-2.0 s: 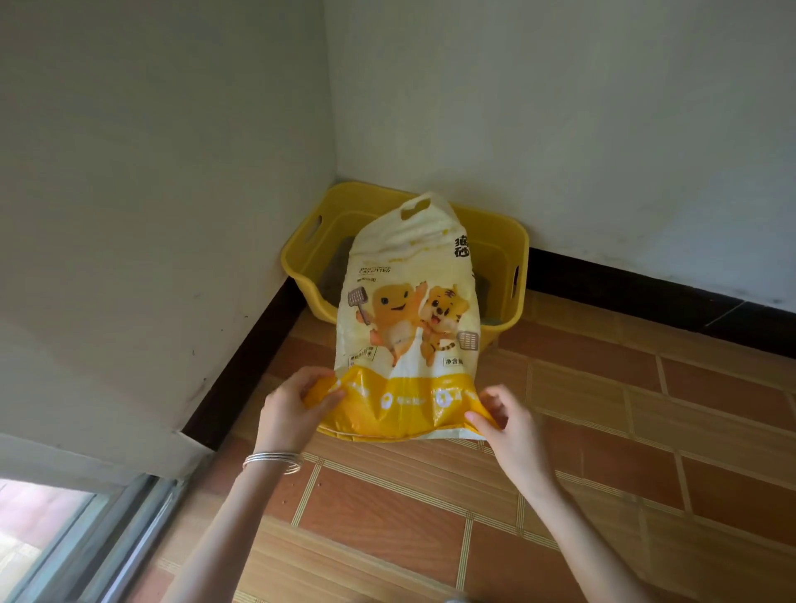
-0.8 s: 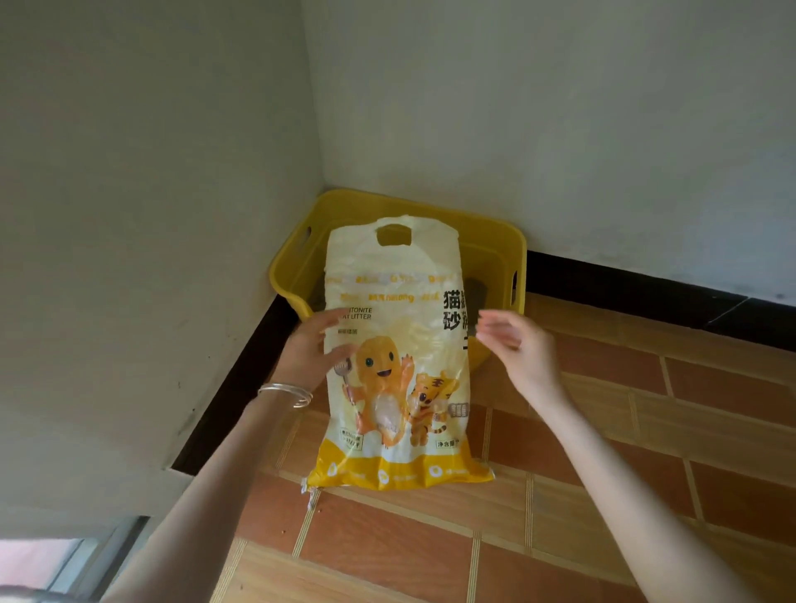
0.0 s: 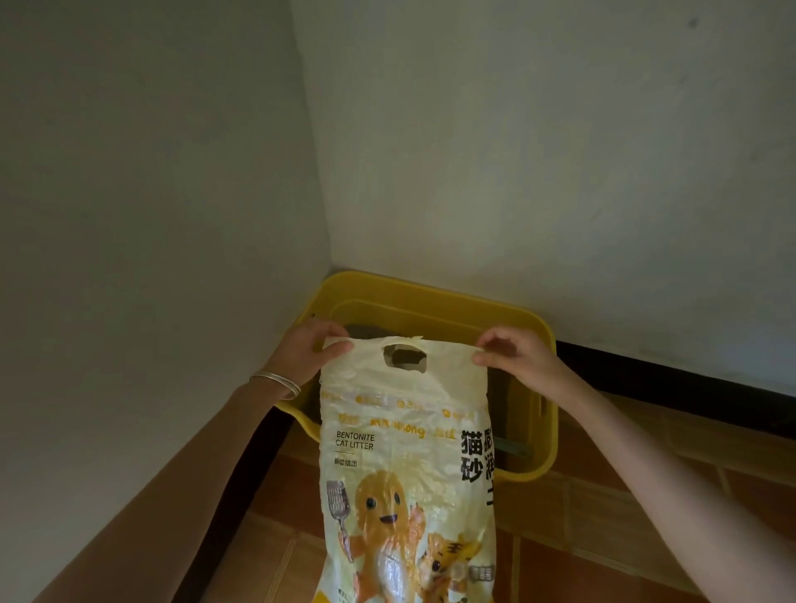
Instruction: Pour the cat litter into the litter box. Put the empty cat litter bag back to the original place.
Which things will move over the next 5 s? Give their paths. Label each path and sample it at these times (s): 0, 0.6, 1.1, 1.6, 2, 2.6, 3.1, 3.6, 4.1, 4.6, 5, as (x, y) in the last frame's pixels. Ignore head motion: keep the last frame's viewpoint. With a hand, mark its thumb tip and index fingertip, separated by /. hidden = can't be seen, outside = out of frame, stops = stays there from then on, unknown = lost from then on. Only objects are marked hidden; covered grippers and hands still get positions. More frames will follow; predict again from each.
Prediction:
yellow and white cat litter bag: (405, 479) (403, 492) outside outside outside outside hidden hidden hidden hidden hidden
left hand: (350, 346)/(349, 341) (326, 353)/(325, 346) (297, 448)/(282, 433) (340, 493)/(338, 398) (341, 456)/(335, 458) (271, 466)/(257, 451) unknown
right hand: (471, 360)/(470, 352) (514, 358)/(506, 362) (548, 467)/(529, 446) (527, 596)/(517, 436) (511, 494)/(510, 487) (620, 464)/(655, 473) unknown

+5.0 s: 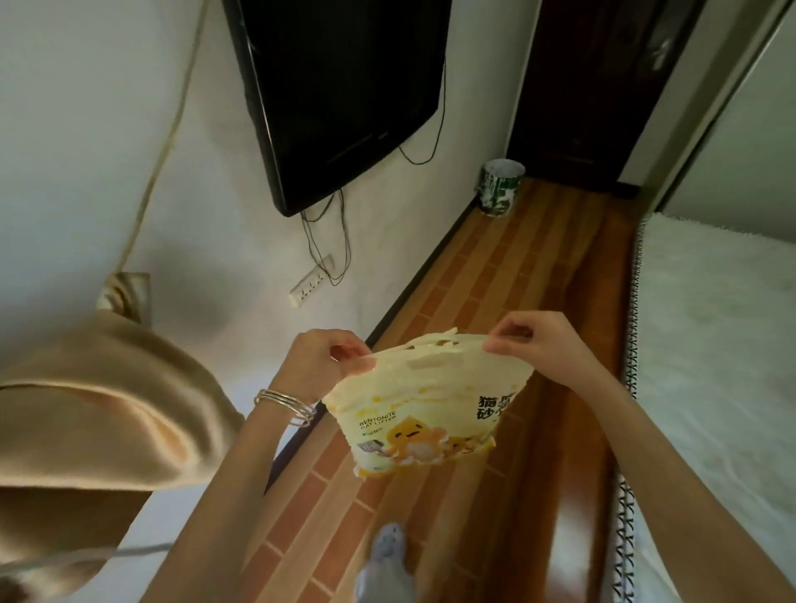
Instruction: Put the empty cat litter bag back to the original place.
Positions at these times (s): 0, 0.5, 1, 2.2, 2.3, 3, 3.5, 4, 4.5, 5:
yellow and white cat litter bag: (423, 410) (450, 302) (469, 239) (526, 150) (527, 142) (519, 127) (504, 128) (479, 168) (461, 218) (449, 227)
left hand: (376, 364)/(372, 361) (424, 253)/(422, 245) (447, 207)/(447, 204) (506, 132)/(507, 125) (508, 125)/(509, 119) (500, 119)/(502, 112) (487, 127)/(488, 123) (467, 166)/(466, 167) (454, 219)/(453, 219) (436, 228)/(431, 227)
right hand: (481, 344)/(487, 342) (506, 252)/(510, 253) (516, 212)/(520, 212) (556, 125)/(558, 125) (555, 118)/(557, 118) (536, 109)/(537, 108) (510, 112)/(508, 112) (480, 152)/(480, 153) (463, 202)/(464, 203) (449, 208)/(445, 208)

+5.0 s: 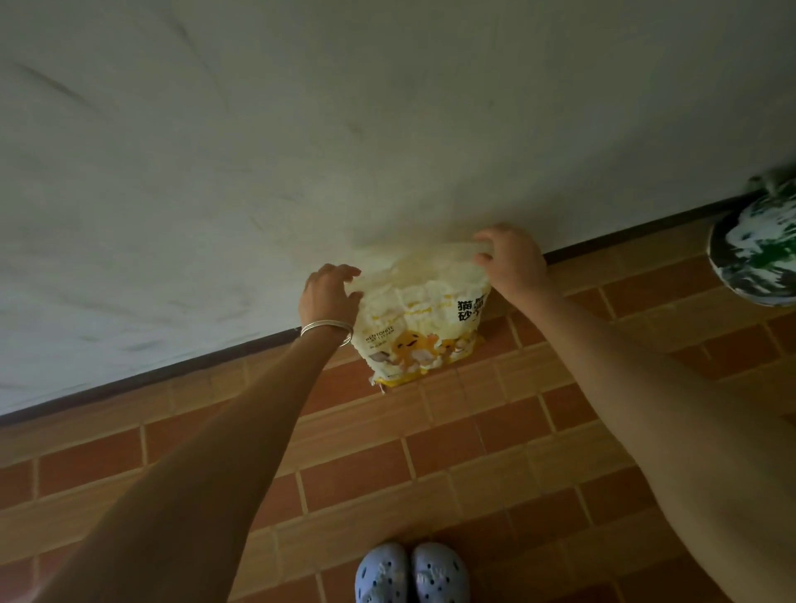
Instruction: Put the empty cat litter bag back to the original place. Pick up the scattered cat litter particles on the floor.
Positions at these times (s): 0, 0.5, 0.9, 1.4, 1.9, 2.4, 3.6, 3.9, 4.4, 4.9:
yellow and white cat litter bag: (419, 317) (400, 329) (400, 329) (400, 329) (400, 329) (400, 329) hidden hidden hidden hidden
left hand: (358, 295)/(358, 276) (343, 196)/(318, 178) unknown
right hand: (478, 254)/(477, 238) (530, 198)/(534, 111) unknown

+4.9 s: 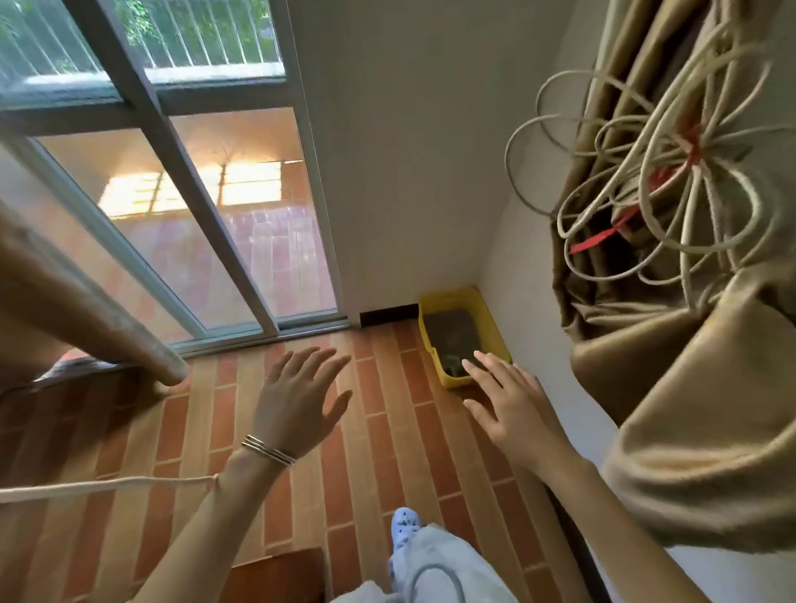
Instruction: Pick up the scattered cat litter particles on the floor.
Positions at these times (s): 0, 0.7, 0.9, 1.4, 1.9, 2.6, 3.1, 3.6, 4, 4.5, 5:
left hand: (347, 393)/(341, 369) (326, 274)/(328, 262) (292, 249)/(298, 240) (288, 225)/(300, 222) (341, 271)/(349, 266) (355, 349)/(362, 342) (357, 349)/(363, 341) (348, 333)/(352, 335) (348, 343)/(355, 342) stops
right hand: (468, 397)/(466, 364) (428, 303)/(430, 276) (387, 284)/(395, 266) (359, 259)/(370, 247) (377, 286)/(384, 275) (373, 357)/(379, 347) (372, 358)/(376, 349) (367, 362)/(369, 359) (367, 361)/(368, 360) (368, 360)/(369, 361) (363, 347)/(364, 345)

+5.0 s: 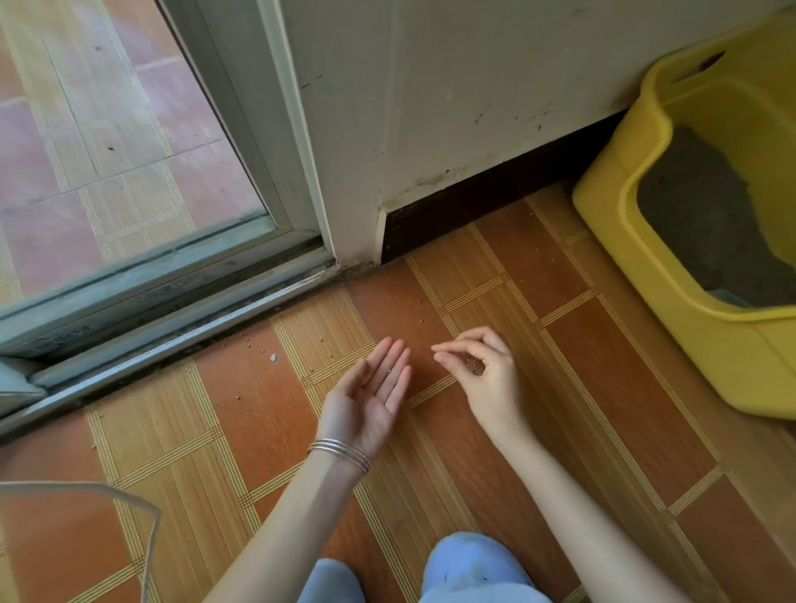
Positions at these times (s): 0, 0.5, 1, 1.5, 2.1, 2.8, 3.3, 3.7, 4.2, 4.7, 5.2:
small bunch of gray litter granules: (434, 351) (357, 386) (373, 367) (385, 365) (370, 347) (369, 327) (433, 297) (461, 275) (485, 284) (488, 273) (478, 266)
left hand: (372, 361)/(398, 343) (348, 367)/(373, 351) (366, 347)/(389, 330) (373, 349)/(397, 333) (363, 329)/(383, 313) (361, 312)/(382, 295) (429, 281)/(453, 269) (458, 260)/(488, 248) (477, 267)/(504, 258) (483, 262)/(509, 253) (471, 257)/(496, 246)
right hand: (434, 356)/(434, 346) (404, 369)/(409, 369) (431, 361)/(435, 350) (434, 320)/(435, 327) (416, 308)/(419, 312) (414, 303)/(419, 304) (524, 291)/(527, 284) (517, 283)/(523, 277) (514, 267)/(508, 268) (575, 293)/(580, 286) (549, 257)/(554, 254)

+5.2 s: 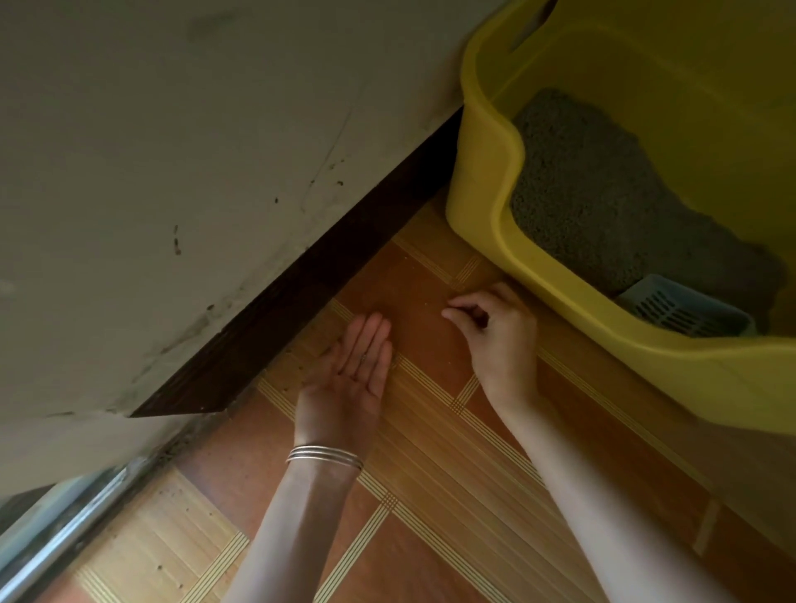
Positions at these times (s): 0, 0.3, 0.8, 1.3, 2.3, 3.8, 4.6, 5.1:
small bunch of gray litter granules: (358, 356) (373, 354) (358, 358) (379, 358) (359, 376) (261, 465) (306, 505) outside
left hand: (346, 347)/(374, 320) (357, 345)/(386, 323) (341, 354)/(370, 327) (365, 345)/(391, 324) (339, 362)/(368, 339) (244, 448)/(279, 417) (290, 495)/(330, 457) outside
right hand: (445, 308)/(449, 301) (425, 305)/(428, 308) (421, 307)/(427, 292) (398, 327)/(391, 321) (371, 336)/(368, 341) (277, 391)/(280, 382) (374, 503)/(355, 477) outside

